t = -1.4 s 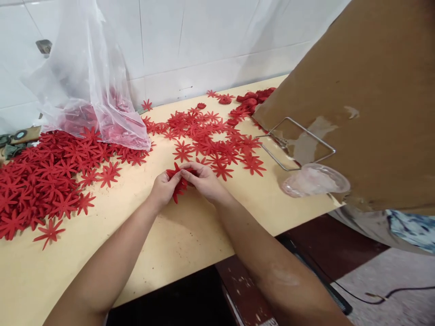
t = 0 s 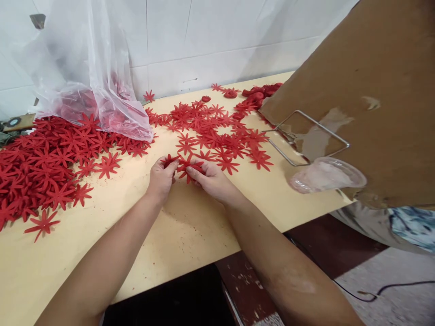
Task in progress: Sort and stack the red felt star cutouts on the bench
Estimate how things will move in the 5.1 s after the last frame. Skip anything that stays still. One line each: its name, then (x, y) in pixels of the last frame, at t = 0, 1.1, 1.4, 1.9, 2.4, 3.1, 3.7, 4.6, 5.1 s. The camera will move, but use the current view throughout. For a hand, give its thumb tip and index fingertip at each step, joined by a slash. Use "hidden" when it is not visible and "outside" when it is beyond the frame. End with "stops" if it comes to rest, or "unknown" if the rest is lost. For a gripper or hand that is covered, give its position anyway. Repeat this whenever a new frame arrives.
bunch of red felt stars: (182, 167) (171, 166) (178, 163) (184, 168) (187, 168) (176, 161) (183, 166) (194, 169) (192, 167)
left hand: (179, 160)/(175, 162) (172, 168)/(172, 160) (177, 162)/(177, 158) (184, 161)/(179, 171) (186, 168)/(185, 164) (184, 165)/(179, 150) (192, 169)/(187, 156) (197, 175)/(194, 160) (188, 167)/(190, 165)
right hand: (183, 168)/(182, 171) (201, 161)/(206, 150) (202, 153)/(208, 164) (200, 157)/(200, 164) (186, 168)/(188, 172) (210, 148)/(210, 155) (205, 151)/(207, 158) (209, 147)/(212, 156) (212, 151)/(214, 149)

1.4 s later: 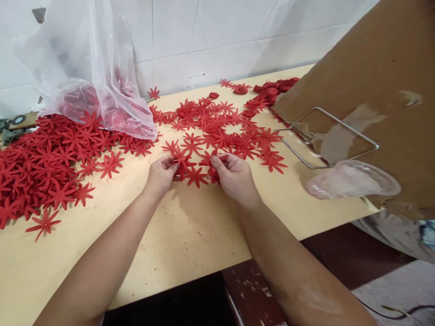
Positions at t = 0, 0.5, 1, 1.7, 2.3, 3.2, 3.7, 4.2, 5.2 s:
bunch of red felt stars: (181, 163) (188, 169) (191, 169) (179, 161) (187, 166) (198, 169) (196, 167) (187, 165) (189, 163)
left hand: (180, 162)/(180, 158) (188, 161)/(182, 171) (190, 168)/(189, 165) (187, 165)/(182, 149) (196, 169)/(191, 156) (201, 176)/(199, 160) (192, 168)/(194, 165) (190, 160)/(182, 173) (189, 165)/(187, 161)
right hand: (207, 153)/(213, 164) (204, 158)/(205, 164) (190, 168)/(191, 173) (216, 148)/(215, 155) (210, 151)/(212, 158) (215, 147)/(218, 156) (218, 150)/(220, 149) (205, 158)/(210, 138) (218, 147)/(220, 159)

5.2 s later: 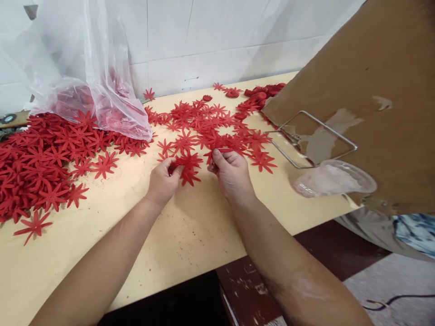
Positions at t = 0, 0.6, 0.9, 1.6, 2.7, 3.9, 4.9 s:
bunch of red felt stars: (184, 164) (171, 160) (191, 165) (170, 161) (170, 153) (165, 164) (168, 164)
left hand: (184, 166)/(182, 162) (179, 161)/(175, 152) (190, 168)/(189, 165) (169, 161)/(168, 162) (176, 163)/(168, 148) (171, 165)/(170, 157) (169, 166)/(168, 158)
right hand: (212, 148)/(213, 159) (200, 155)/(201, 159) (195, 163)/(191, 164) (215, 152)/(223, 144) (239, 138)/(254, 156) (201, 149)/(198, 146) (203, 149)/(199, 146)

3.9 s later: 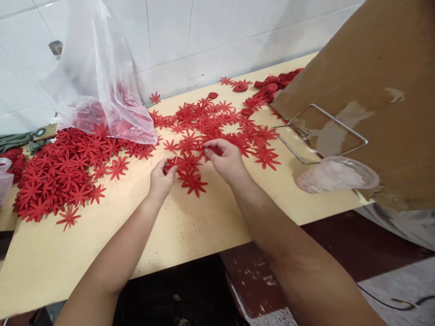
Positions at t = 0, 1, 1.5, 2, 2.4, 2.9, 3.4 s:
bunch of red felt stars: (171, 166) (174, 165) (170, 164) (201, 162) (187, 149) (201, 147) (211, 147)
left hand: (176, 166)/(175, 159) (174, 167)/(174, 159) (172, 163)/(168, 164) (207, 161)/(202, 160) (194, 147)/(189, 147) (206, 149)/(201, 147) (206, 151)/(204, 139)
right hand: (203, 150)/(201, 147) (205, 150)/(203, 147) (210, 147)/(218, 156) (203, 155)/(209, 162) (215, 150)/(222, 143) (205, 148)/(203, 150) (222, 144)/(232, 128)

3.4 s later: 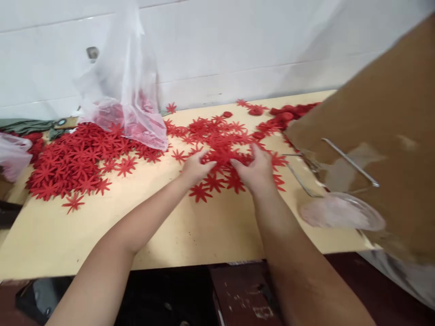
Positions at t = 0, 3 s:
right hand: (230, 160)/(244, 146) (198, 172)/(202, 158)

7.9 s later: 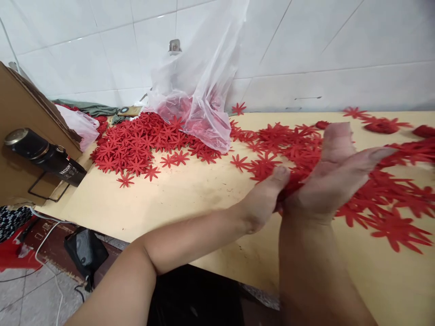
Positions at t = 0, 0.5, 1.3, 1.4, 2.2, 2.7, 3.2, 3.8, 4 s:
bunch of red felt stars: (288, 188) (281, 188) (270, 187) (273, 182) (295, 192) (277, 191) (284, 187) (287, 189) (291, 192)
left hand: (285, 170)/(323, 173) (288, 158)/(300, 158) (271, 164)/(287, 179) (268, 161)/(289, 175) (283, 172)/(309, 179) (269, 169)/(286, 182) (292, 189)/(283, 185) (282, 183)/(275, 187) (277, 183)/(272, 186)

